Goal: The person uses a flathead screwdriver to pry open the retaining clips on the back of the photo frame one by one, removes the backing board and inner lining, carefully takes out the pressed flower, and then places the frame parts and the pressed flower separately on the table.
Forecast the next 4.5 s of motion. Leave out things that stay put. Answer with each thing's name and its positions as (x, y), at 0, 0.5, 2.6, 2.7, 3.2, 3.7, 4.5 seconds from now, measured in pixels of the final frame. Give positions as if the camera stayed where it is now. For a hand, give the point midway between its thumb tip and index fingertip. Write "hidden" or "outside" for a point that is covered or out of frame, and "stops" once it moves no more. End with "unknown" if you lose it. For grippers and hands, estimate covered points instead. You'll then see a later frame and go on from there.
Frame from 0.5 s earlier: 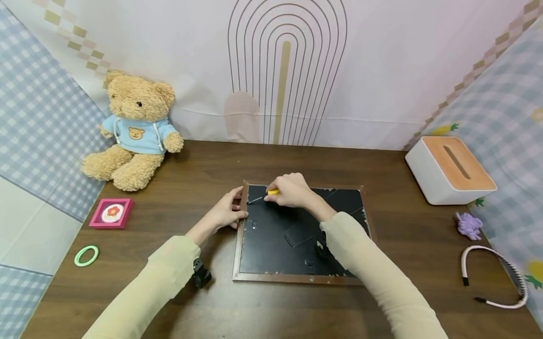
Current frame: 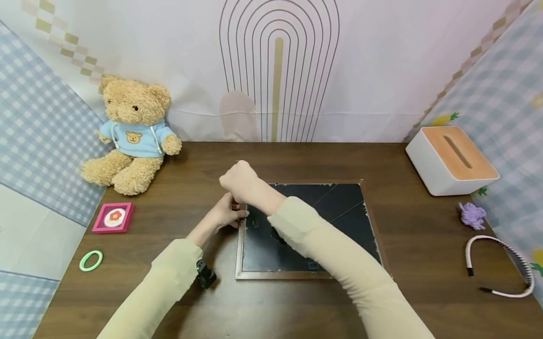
yellow-handled flathead screwdriver: (264, 192) (260, 189) (402, 231) (404, 232) (421, 261) (424, 267) (424, 267)
brown wooden photo frame: (308, 229) (308, 229) (302, 228) (304, 227) (288, 218) (279, 210) (279, 208)
black backing board with stand: (311, 227) (311, 227) (302, 227) (304, 227) (288, 217) (279, 209) (280, 206)
left hand: (248, 204) (247, 200) (246, 236) (245, 234) (225, 193) (226, 172) (238, 184)
right hand: (238, 187) (260, 191) (398, 227) (399, 229) (418, 258) unknown

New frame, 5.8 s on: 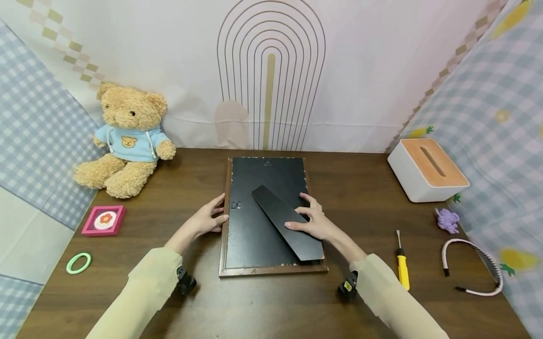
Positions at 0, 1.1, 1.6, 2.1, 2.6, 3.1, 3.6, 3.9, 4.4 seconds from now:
yellow-handled flathead screwdriver: (401, 261) (401, 261) (401, 261) (401, 261) (401, 261) (401, 261) (401, 261) (408, 266) (416, 279)
black backing board with stand: (271, 211) (326, 184) (368, 191) (367, 193) stops
right hand: (291, 220) (354, 187) (396, 189) unknown

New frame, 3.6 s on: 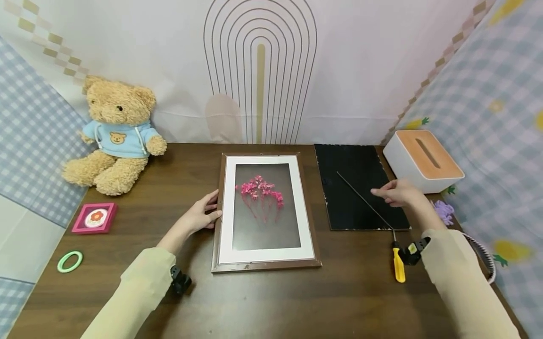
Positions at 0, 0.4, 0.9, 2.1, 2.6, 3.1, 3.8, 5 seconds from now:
yellow-handled flathead screwdriver: (397, 257) (399, 260) (408, 271) stops
small pink pressed flower sprig: (278, 199) (278, 199) (278, 199) (334, 209) (382, 247) stops
thin pink pressed flower sprig: (267, 192) (267, 192) (267, 192) (267, 192) (267, 192) (267, 192) (267, 194) (370, 245)
right hand: (379, 196) (397, 245) (363, 215) (341, 221) (390, 261) unknown

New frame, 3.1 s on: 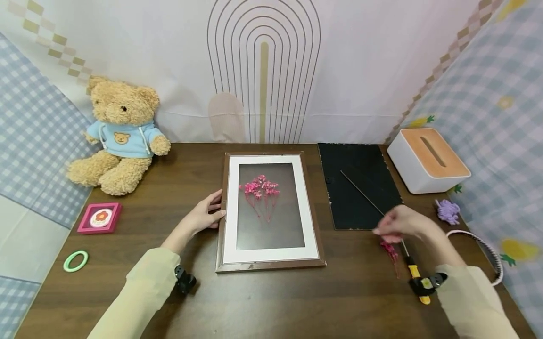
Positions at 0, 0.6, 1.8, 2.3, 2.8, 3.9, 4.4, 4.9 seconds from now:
thin pink pressed flower sprig: (272, 192) (271, 193) (375, 245) stops
branched pink pressed flower sprig: (260, 185) (260, 185) (260, 185) (260, 185) (259, 185) (364, 241) (357, 242) (347, 243)

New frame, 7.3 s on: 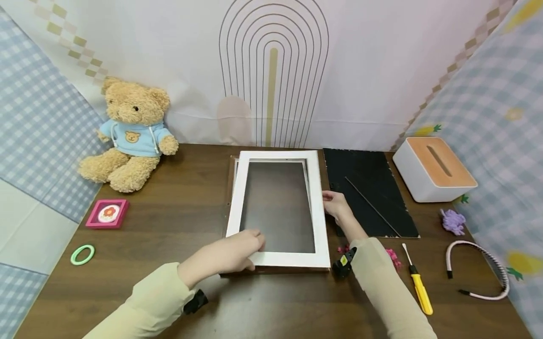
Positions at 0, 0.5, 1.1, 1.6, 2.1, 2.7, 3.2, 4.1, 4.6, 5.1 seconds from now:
white rectangular mat liner: (277, 205) (206, 196) (188, 197) stops
left hand: (254, 258) (188, 246) (165, 244) (226, 213) (236, 200) (238, 198) (236, 198) (233, 201) stops
right hand: (317, 197) (315, 196) (315, 196) (317, 198) (319, 198) (291, 198) (239, 237) (323, 248) (323, 251) (326, 245)

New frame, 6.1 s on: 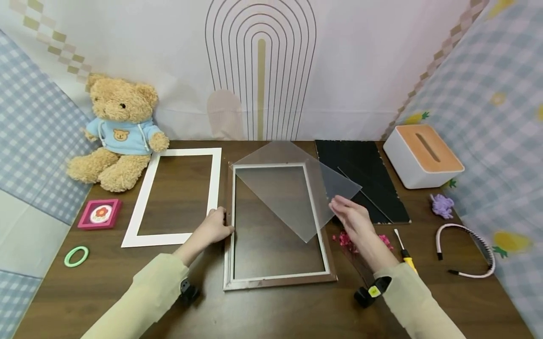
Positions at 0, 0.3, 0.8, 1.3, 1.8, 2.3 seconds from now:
brown wooden photo frame: (275, 221) (276, 236) (276, 265) stops
clear plastic pane: (296, 186) (308, 175) (295, 140) (273, 153) (273, 166) (271, 168)
left hand: (231, 220) (231, 232) (229, 255) (229, 257) (230, 258) (229, 262)
right hand: (340, 196) (355, 178) (347, 133) (318, 139) (317, 155) (315, 158)

